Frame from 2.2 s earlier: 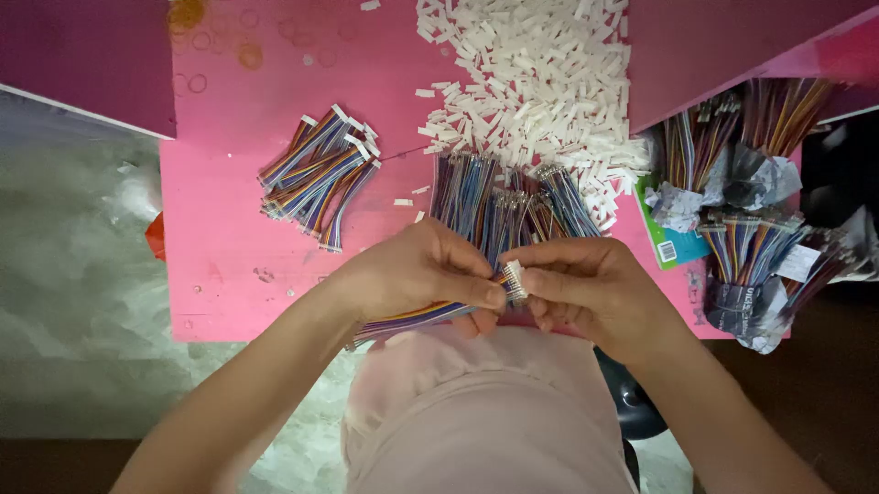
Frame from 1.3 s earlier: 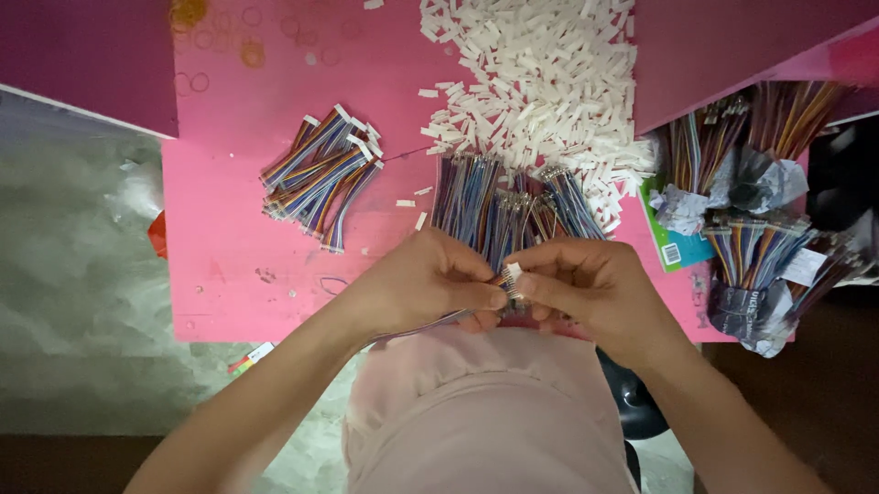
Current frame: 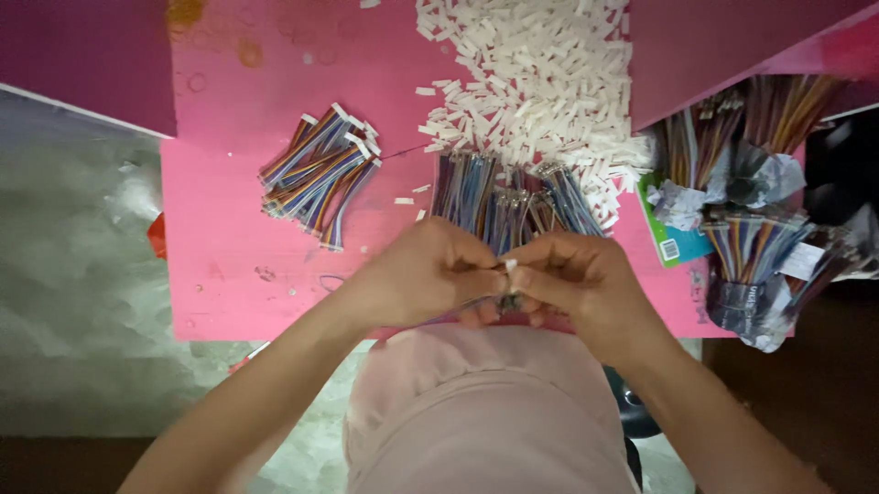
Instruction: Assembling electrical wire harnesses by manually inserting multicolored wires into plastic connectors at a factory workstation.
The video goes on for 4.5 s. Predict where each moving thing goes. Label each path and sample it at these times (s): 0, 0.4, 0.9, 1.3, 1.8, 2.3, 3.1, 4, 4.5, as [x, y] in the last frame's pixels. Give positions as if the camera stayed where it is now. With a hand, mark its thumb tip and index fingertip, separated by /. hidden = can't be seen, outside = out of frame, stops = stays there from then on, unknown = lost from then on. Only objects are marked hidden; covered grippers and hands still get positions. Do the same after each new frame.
multicolored ribbon cable with white connector: [446, 285] [463, 273] [431, 258] [441, 276] [430, 277] [299, 183] [307, 178] stops
handful of white plastic connectors: hidden hidden hidden hidden hidden hidden hidden [558, 108] [612, 79]
left hand: [501, 283]/[499, 299] [494, 278]/[484, 294] [493, 280]/[486, 267] [494, 278]/[479, 259] [483, 268]/[471, 269] [369, 169]/[359, 146] [451, 126]/[445, 104] [466, 227]/[454, 216] [475, 257]/[448, 236]
right hand: [519, 273]/[512, 270] [517, 267]/[510, 262] [534, 254]/[524, 246] [523, 259]/[513, 254] [510, 261]/[501, 258] [546, 209]/[536, 200] [539, 117]/[526, 92] [548, 114]/[542, 102] [641, 52]/[629, 48]

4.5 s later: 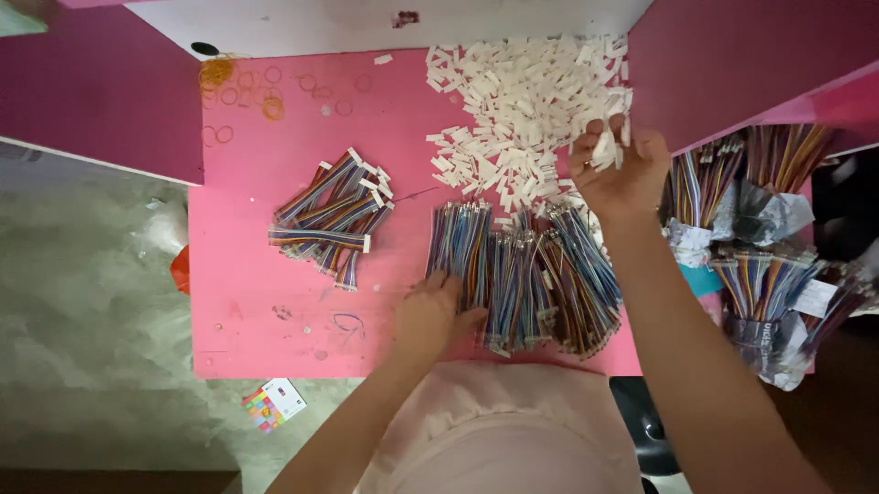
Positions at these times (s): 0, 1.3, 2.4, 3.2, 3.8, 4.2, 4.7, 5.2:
multicolored ribbon cable: hidden hidden [489, 291] [496, 362] [487, 364] [485, 364] [481, 359] [470, 358]
handful of white plastic connectors: [606, 148] [525, 323] [549, 357] [589, 334] [583, 353] [583, 360] stops
left hand: [480, 314]/[453, 293] [489, 311]/[483, 295] [491, 282]/[506, 285] [528, 319]/[538, 323] [525, 323]/[534, 323] [521, 329]/[533, 330] [512, 317]/[528, 315] [507, 314]/[517, 316]
right hand: [632, 125]/[620, 121] [497, 289]/[498, 314] [513, 366]/[510, 371] [563, 274]/[523, 291] [547, 286]/[520, 298] [546, 289]/[524, 306] [547, 285]/[511, 298] [548, 286]/[535, 319]

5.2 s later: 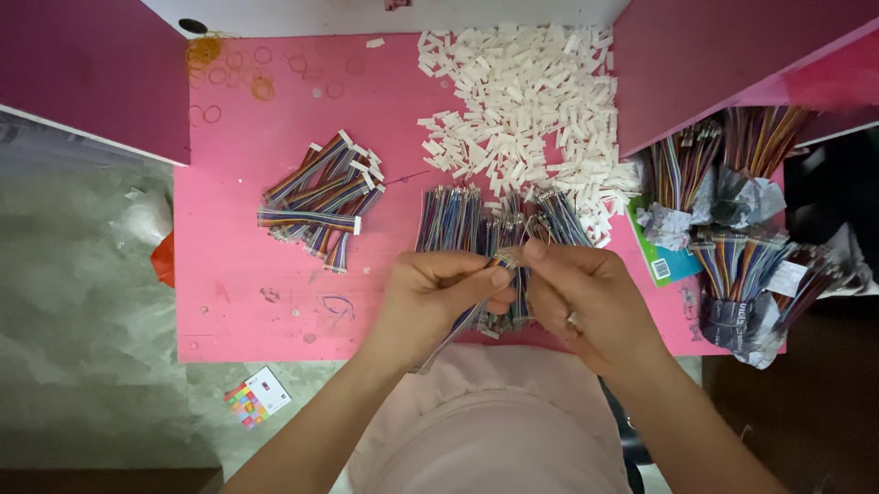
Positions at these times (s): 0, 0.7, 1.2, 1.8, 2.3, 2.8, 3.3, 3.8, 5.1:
multicolored ribbon cable: [463, 318] [455, 336] [448, 335] [438, 344] [433, 343] [429, 341] [427, 340] [425, 336] [428, 305]
handful of white plastic connectors: [571, 318] [557, 308] [566, 316] [578, 324] [577, 327] [580, 328] [574, 300] [565, 293] [553, 283]
left hand: [499, 274]/[509, 277] [502, 302]/[514, 307] [502, 301]/[511, 303] [499, 319]/[503, 330] [501, 326]/[500, 336] [499, 325]/[498, 336] [497, 322]/[497, 334] [497, 319]/[496, 330] [491, 291]/[476, 296]
right hand: [539, 246]/[525, 281] [530, 279]/[512, 263] [532, 283]/[521, 278] [535, 305]/[518, 299] [536, 305]/[515, 296] [536, 308]/[516, 299] [532, 307]/[517, 296] [517, 309]/[510, 297] [513, 281]/[505, 272]

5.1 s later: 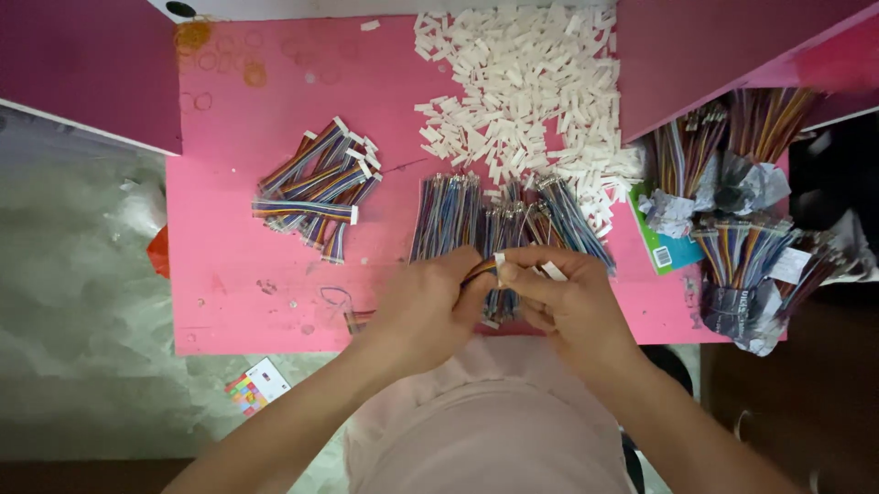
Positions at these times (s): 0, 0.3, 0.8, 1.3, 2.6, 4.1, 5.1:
multicolored ribbon cable: [426, 295] [426, 294] [422, 291] [325, 202] stops
multicolored ribbon cable: hidden hidden hidden hidden [485, 244] [474, 303] [470, 313]
handful of white plastic connectors: [552, 272] [552, 278] [543, 274] [584, 273] hidden hidden hidden
left hand: [489, 280]/[474, 285] [469, 275]/[467, 280] [462, 271]/[463, 268] [471, 286]/[443, 283] [505, 299]/[526, 283] [495, 247]/[506, 250] [500, 274]/[511, 281]
right hand: [512, 270]/[503, 261] [509, 281]/[503, 273] [498, 280]/[492, 275] [566, 221]/[543, 222] [516, 300]/[511, 305] [527, 285]/[505, 286] [536, 250]/[526, 277]

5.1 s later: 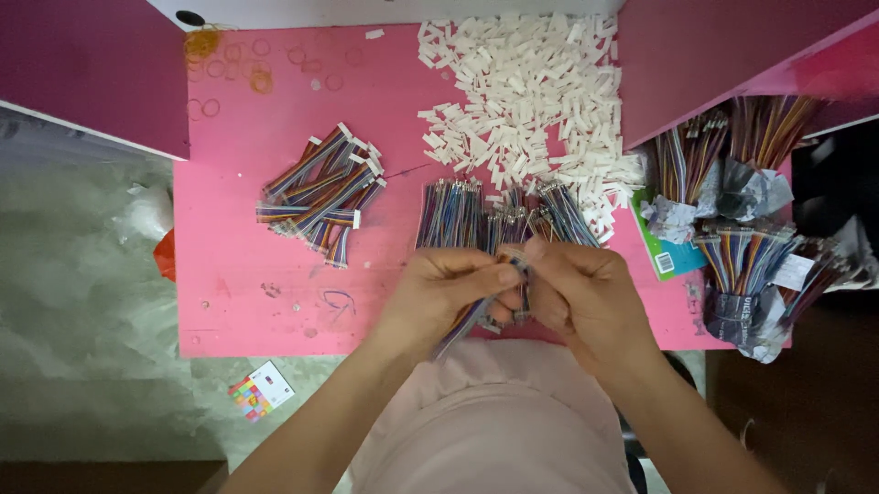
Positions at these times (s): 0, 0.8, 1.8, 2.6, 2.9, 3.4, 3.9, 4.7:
multicolored ribbon cable: [474, 312] [462, 331] [437, 329] [432, 328] [432, 328] [428, 327] [431, 325] [437, 320]
handful of white plastic connectors: hidden [561, 314] [585, 325] [588, 325] [589, 324] [579, 291] [575, 289] [562, 294]
left hand: [504, 272]/[515, 280] [509, 304]/[518, 306] [501, 317]/[498, 327] [504, 315]/[501, 326] [502, 313]/[504, 322] [501, 311]/[500, 323] [502, 308]/[502, 318] [490, 305]/[488, 324]
right hand: [540, 249]/[530, 276] [532, 293]/[512, 274] [539, 304]/[517, 303] [542, 301]/[521, 298] [544, 301]/[525, 292] [533, 301]/[518, 290] [528, 296]/[518, 284] [518, 299]/[510, 286]

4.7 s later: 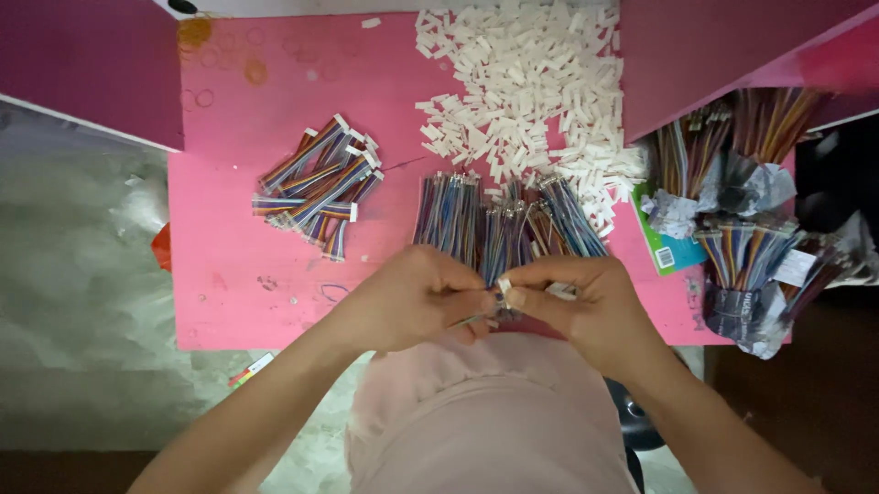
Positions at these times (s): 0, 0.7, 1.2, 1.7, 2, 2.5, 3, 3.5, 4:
multicolored ribbon cable: [433, 318] [447, 289] [379, 252] [311, 190] stops
multicolored ribbon cable: hidden hidden hidden hidden hidden [503, 228] [470, 270] [474, 315] [472, 312]
handful of white plastic connectors: [562, 290] [559, 276] [559, 267] [561, 280] [518, 303] hidden hidden hidden hidden
left hand: [488, 300]/[487, 320] [488, 292]/[470, 310] [423, 264]/[436, 252] [452, 282]/[433, 276] [446, 273]/[440, 269] [492, 296]/[508, 288] [467, 198]/[480, 203] [510, 273]/[518, 279] [509, 272]/[520, 273]
right hand: [518, 295]/[510, 281] [515, 274]/[505, 267] [522, 262]/[510, 255] [540, 234]/[522, 224] [490, 268]/[477, 280] [497, 298]/[508, 317] [490, 347]/[516, 363] [541, 233]/[545, 277] [538, 233]/[545, 278]

